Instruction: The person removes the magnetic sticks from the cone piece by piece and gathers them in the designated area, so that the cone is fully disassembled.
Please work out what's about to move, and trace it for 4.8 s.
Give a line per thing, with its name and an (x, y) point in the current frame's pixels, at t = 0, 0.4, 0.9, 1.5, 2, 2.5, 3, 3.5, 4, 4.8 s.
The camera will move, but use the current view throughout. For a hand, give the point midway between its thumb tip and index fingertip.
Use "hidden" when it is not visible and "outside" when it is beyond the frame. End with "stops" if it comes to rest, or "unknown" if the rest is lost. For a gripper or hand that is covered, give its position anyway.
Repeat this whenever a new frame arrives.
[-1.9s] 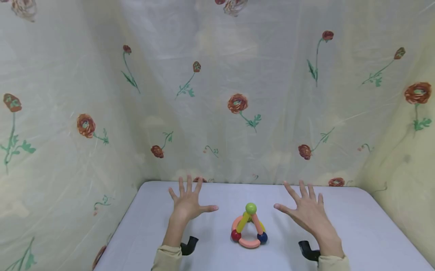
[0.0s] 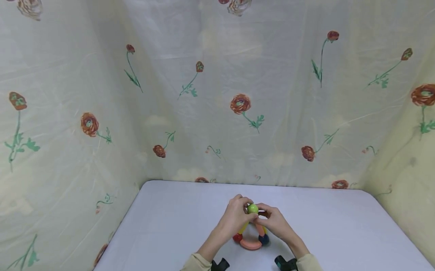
green magnetic ball: (253, 209) (253, 209) (253, 210) (252, 210) (252, 209) (251, 208) (248, 205) (230, 191) (210, 189) (206, 195)
left hand: (258, 206) (258, 206) (258, 205) (258, 205) (257, 204) (257, 204) (253, 201) (236, 186) (217, 184) (213, 190)

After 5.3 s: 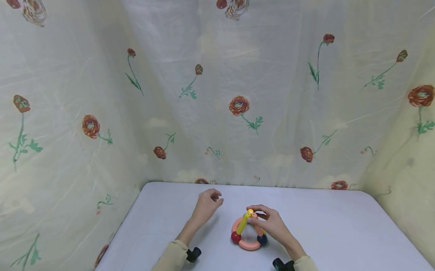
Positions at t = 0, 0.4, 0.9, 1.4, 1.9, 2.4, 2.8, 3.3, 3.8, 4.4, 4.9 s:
yellow straight magnetic stick: (243, 224) (244, 223) (241, 223) (226, 227) (222, 237) (224, 239) (224, 239) (224, 239) (224, 239) (224, 239) hidden
orange straight magnetic stick: (250, 214) (250, 214) (250, 214) (250, 214) (250, 214) (250, 214) (251, 215) (249, 218) (250, 228) (250, 232) (249, 233)
pink straight magnetic stick: (258, 227) (258, 227) (259, 227) (259, 227) (259, 227) (259, 226) (260, 224) (263, 224) (269, 226) (273, 228) (278, 231)
left hand: (227, 194) (247, 214) (247, 212) (230, 217) (222, 231) (248, 210) (255, 211) (253, 214) (254, 231) (252, 235) (246, 228)
right hand: (250, 208) (250, 208) (250, 208) (251, 208) (250, 208) (252, 209) (256, 208) (262, 210) (270, 213) (275, 216) (282, 221)

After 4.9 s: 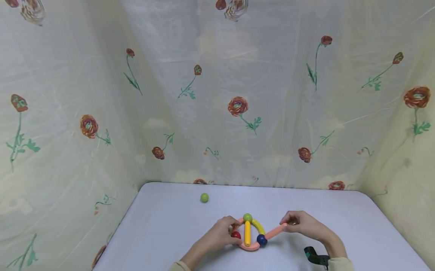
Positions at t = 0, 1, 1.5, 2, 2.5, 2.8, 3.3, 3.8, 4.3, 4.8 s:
yellow straight magnetic stick: hidden hidden hidden hidden hidden (224, 235) (224, 235) (223, 235) (221, 236) (207, 221)
pink straight magnetic stick: (276, 231) (279, 239) (276, 241) (276, 241) hidden hidden hidden hidden hidden hidden
left hand: (245, 228) (242, 223) (242, 223) (242, 223) (237, 226) (234, 229) (234, 231) (234, 232) (231, 232) (218, 218)
right hand: (281, 221) (285, 232) (276, 222) (261, 226) stops

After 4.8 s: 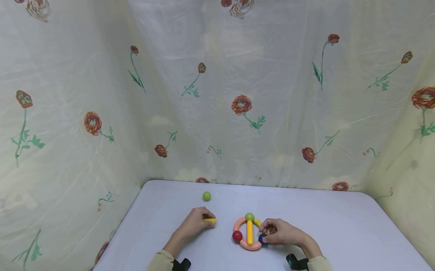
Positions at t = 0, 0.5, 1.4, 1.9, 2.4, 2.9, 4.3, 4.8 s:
yellow straight magnetic stick: (209, 220) (199, 210) (196, 212) stops
left hand: (221, 217) (211, 207) (216, 204) (241, 214) (249, 220) (252, 222) stops

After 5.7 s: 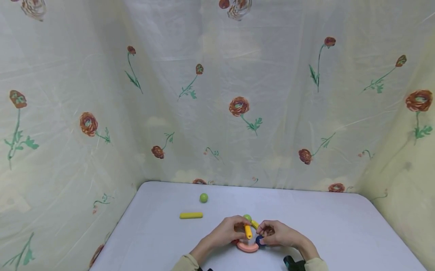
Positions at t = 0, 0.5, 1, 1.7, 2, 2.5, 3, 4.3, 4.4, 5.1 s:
orange straight magnetic stick: (248, 232) (247, 231) (243, 227) (225, 222) (213, 221) (205, 221) (201, 221) stops
left hand: (252, 225) (251, 224) (247, 220) (231, 215) (222, 216) (213, 217) (209, 216) (230, 220) (234, 221) (249, 227)

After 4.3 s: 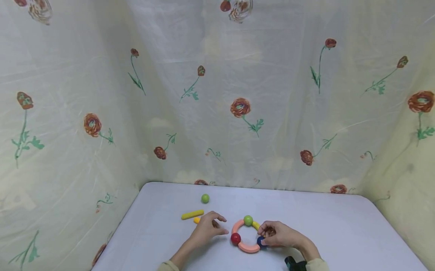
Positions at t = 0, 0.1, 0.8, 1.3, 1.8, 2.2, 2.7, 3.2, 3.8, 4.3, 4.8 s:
pink straight magnetic stick: hidden hidden hidden (270, 241) (271, 241) (271, 240) (270, 241) (271, 241) (286, 236) (292, 216) (293, 216)
left hand: (231, 221) (236, 222) (250, 227) stops
right hand: (261, 231) (261, 231) (262, 231) (267, 233) (268, 234) (268, 235) (268, 234) (270, 236) (289, 232) (294, 214) (296, 212)

